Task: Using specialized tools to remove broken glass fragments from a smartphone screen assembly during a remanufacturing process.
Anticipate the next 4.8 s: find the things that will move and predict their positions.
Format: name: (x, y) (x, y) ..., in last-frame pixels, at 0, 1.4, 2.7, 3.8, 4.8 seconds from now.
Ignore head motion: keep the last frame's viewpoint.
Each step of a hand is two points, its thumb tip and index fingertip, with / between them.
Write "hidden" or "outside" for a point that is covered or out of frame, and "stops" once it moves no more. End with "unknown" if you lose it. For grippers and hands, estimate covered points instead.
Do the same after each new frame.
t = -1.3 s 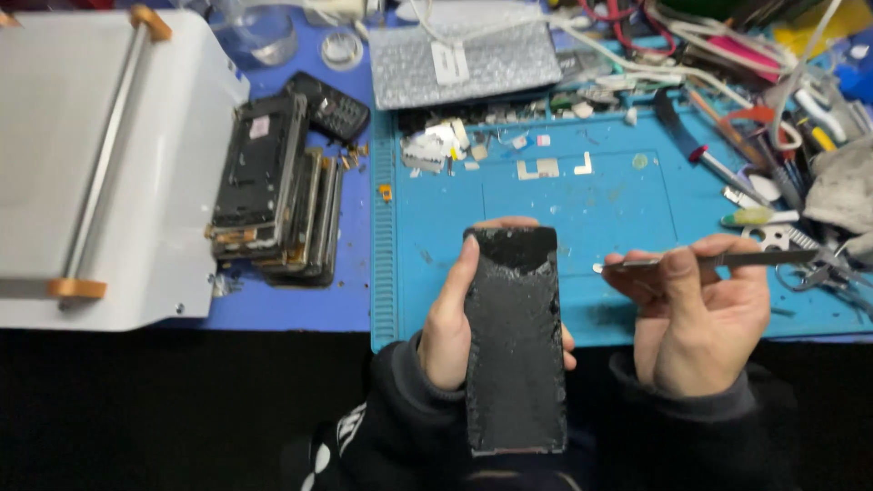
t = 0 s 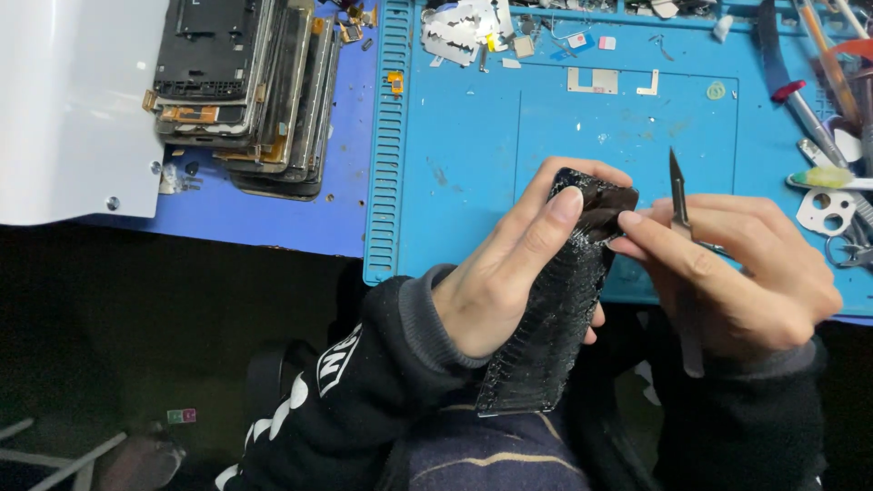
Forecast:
smartphone screen with shattered glass: (562, 297) (540, 267) (552, 273) (574, 268) (573, 264)
metal scalpel: (683, 259) (673, 248) (843, 258) (806, 228) (750, 244)
left hand: (565, 188)/(624, 187) (459, 141)/(555, 124) (460, 123)/(593, 109) (508, 123)/(613, 121) (497, 124)/(615, 124)
right hand: (623, 238)/(632, 211) (640, 211)/(640, 191) (758, 203)/(802, 183) (740, 208)/(785, 217) (729, 225)/(751, 230)

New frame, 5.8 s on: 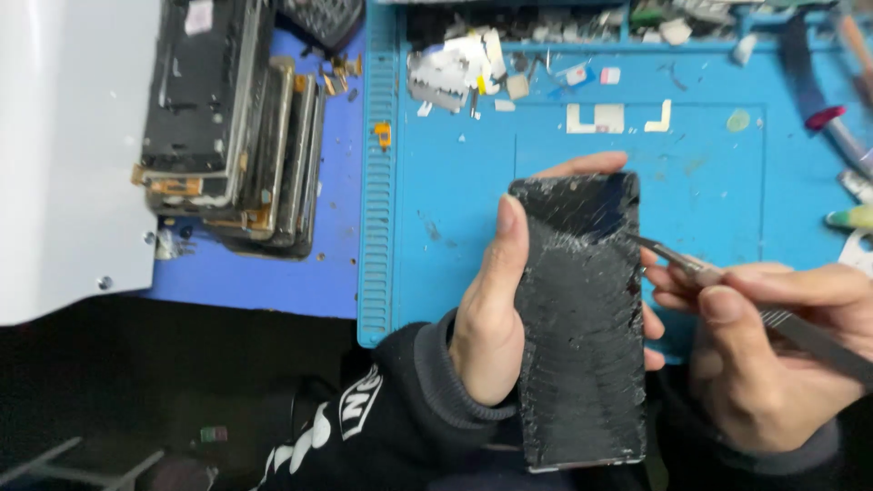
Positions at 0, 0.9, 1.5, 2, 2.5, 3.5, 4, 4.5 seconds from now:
smartphone screen with shattered glass: (581, 322) (578, 322) (576, 317) (571, 314) (568, 315) (550, 323) (564, 330) (556, 326)
metal scalpel: (761, 311) (746, 284) (800, 285) (758, 284) (743, 275) (744, 303) (735, 301) (730, 307)
left hand: (493, 194)/(602, 183) (482, 174)/(608, 146) (483, 179)/(602, 161) (477, 200)/(580, 167) (475, 204)/(582, 176) (460, 219)/(583, 214) (489, 219)/(579, 210) (482, 228)/(573, 217)
right hand: (731, 287)/(757, 293) (694, 263)/(683, 235) (743, 257)/(739, 248) (790, 268)/(743, 288) (725, 275)/(751, 278) (729, 293)/(739, 309) (719, 294)/(739, 307) (713, 299)/(736, 311)

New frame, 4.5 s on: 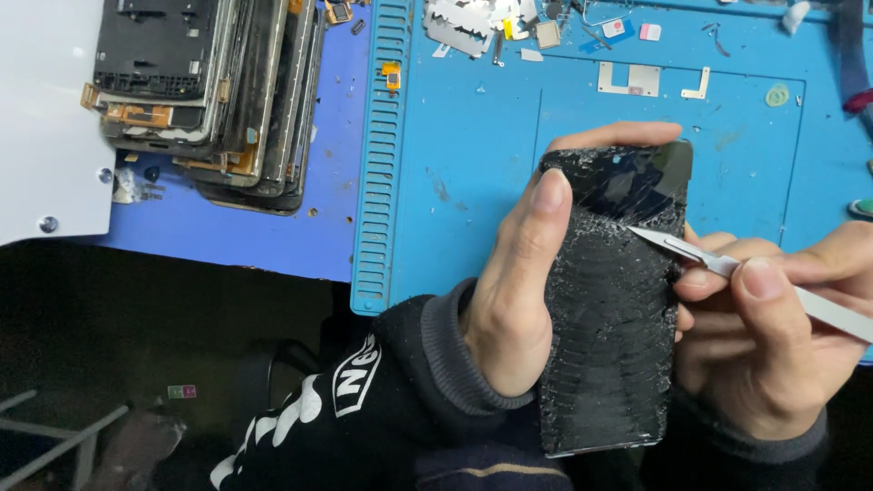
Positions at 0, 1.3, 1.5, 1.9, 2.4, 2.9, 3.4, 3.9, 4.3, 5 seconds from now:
smartphone screen with shattered glass: (611, 297) (628, 303) (629, 303) (634, 307) (611, 285) (627, 298) (620, 305) (638, 313) (640, 313) (645, 309)
metal scalpel: (775, 286) (780, 284) (781, 286) (786, 287) (808, 273) (795, 272) (798, 273) (812, 278) (812, 285) (819, 279)
left hand: (538, 166)/(645, 165) (540, 179)/(642, 167) (536, 178)/(641, 162) (546, 182)/(650, 151) (513, 145)/(631, 114) (544, 155)/(645, 144) (542, 161)/(664, 131) (567, 161)/(671, 167) (566, 165)/(689, 155) (570, 163)/(671, 163)
right hand: (759, 276)/(780, 291) (762, 270)/(796, 293) (768, 266)/(804, 289) (775, 264)/(804, 291) (791, 253)/(809, 284) (771, 248)/(798, 277) (778, 240)/(778, 279) (793, 249)/(816, 271) (798, 259)/(818, 274) (809, 265)/(822, 274)

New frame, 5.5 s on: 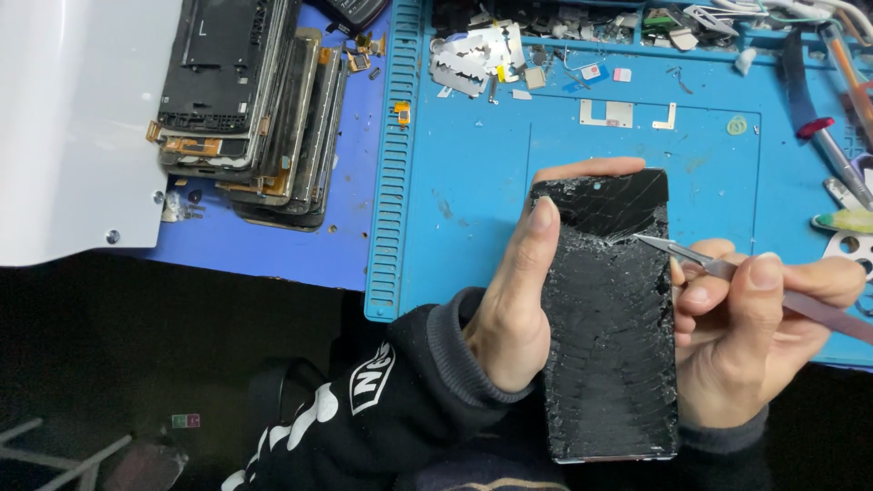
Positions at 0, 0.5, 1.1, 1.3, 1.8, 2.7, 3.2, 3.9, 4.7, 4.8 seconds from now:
smartphone screen with shattered glass: (607, 314) (587, 308) (589, 323) (586, 307) (590, 313) (596, 313) (589, 316) (591, 315) (601, 320) (601, 321)
metal scalpel: (767, 289) (790, 273) (758, 263) (762, 262) (748, 271) (744, 272) (748, 272) (747, 272) (752, 278) (755, 281)
left hand: (539, 195)/(632, 185) (501, 172)/(602, 143) (492, 175)/(616, 151) (486, 171)/(599, 156) (494, 181)/(602, 184) (513, 186)/(603, 192) (512, 189)/(607, 180) (519, 198)/(616, 185) (527, 195)/(627, 185) (531, 196)/(628, 186)
right hand: (757, 266)/(762, 286) (799, 256)/(770, 240) (776, 255)/(760, 245) (763, 246)/(774, 241) (753, 263)/(789, 269) (746, 263)/(770, 271) (744, 265)/(749, 272) (741, 268)/(760, 279) (752, 274)/(773, 276) (754, 275)/(768, 285)

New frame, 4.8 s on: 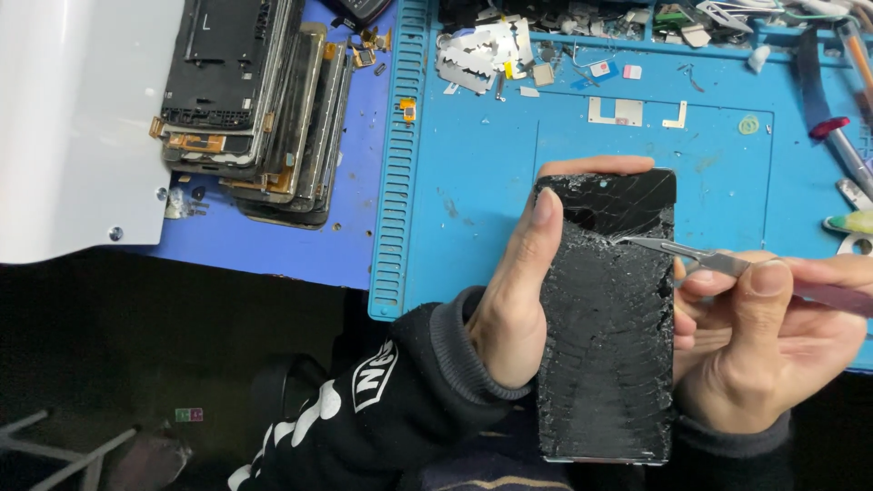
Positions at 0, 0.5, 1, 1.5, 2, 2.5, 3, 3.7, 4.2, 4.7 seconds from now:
smartphone screen with shattered glass: (606, 315) (611, 318) (600, 309) (602, 313) (601, 321) (596, 309) (607, 308) (617, 312) (623, 320) (609, 298)
metal scalpel: (767, 277) (779, 280) (785, 278) (779, 276) (767, 271) (779, 276) (767, 269) (774, 274) (787, 281) (783, 285)
left hand: (536, 187)/(637, 178) (541, 191)/(635, 195) (522, 185)/(614, 183) (530, 193)/(633, 166) (535, 189)/(637, 208) (497, 180)/(609, 180) (484, 184)/(606, 184) (509, 195)/(609, 178) (547, 220)/(622, 185) (509, 190)/(610, 183)
right hand: (766, 270)/(779, 281) (786, 274)/(789, 273) (787, 272)/(723, 300) (774, 268)/(803, 269) (757, 262)/(779, 275) (779, 270)/(783, 277) (760, 259)/(773, 279) (770, 266)/(780, 275) (779, 272)/(800, 275) (792, 280)/(725, 296)

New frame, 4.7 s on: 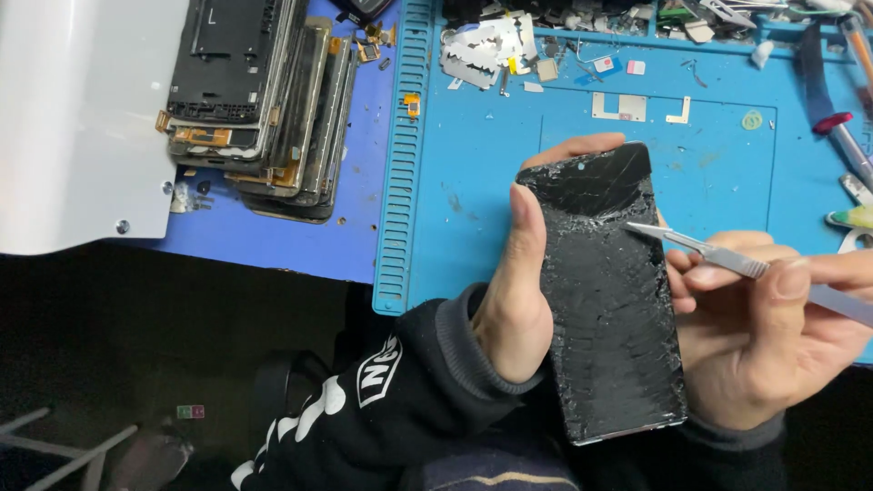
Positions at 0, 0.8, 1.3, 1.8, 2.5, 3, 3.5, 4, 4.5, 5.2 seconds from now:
smartphone screen with shattered glass: (606, 292) (601, 298) (589, 301) (618, 338) (627, 346) (612, 319) (543, 281) (581, 289) (572, 284) (563, 278)
metal scalpel: (777, 280) (739, 290) (780, 277) (733, 281) (717, 294) (792, 292) (736, 262) (813, 302) (778, 250) (723, 290)
left hand: (507, 185)/(606, 179) (511, 186)/(600, 179) (498, 175)/(600, 172) (543, 186)/(651, 167) (563, 196)/(660, 175) (520, 178)/(640, 148) (392, 181)/(517, 129) (476, 155)/(588, 149) (481, 167)/(586, 168) (478, 169)/(577, 177)
right hand: (785, 274)/(720, 292) (722, 276)/(684, 276) (796, 296)/(755, 292) (653, 254)/(685, 201) (659, 272)/(674, 225) (721, 227)/(774, 209) (668, 224)/(688, 212) (751, 243)/(754, 208) (819, 296)/(761, 292) (716, 326)/(728, 313)

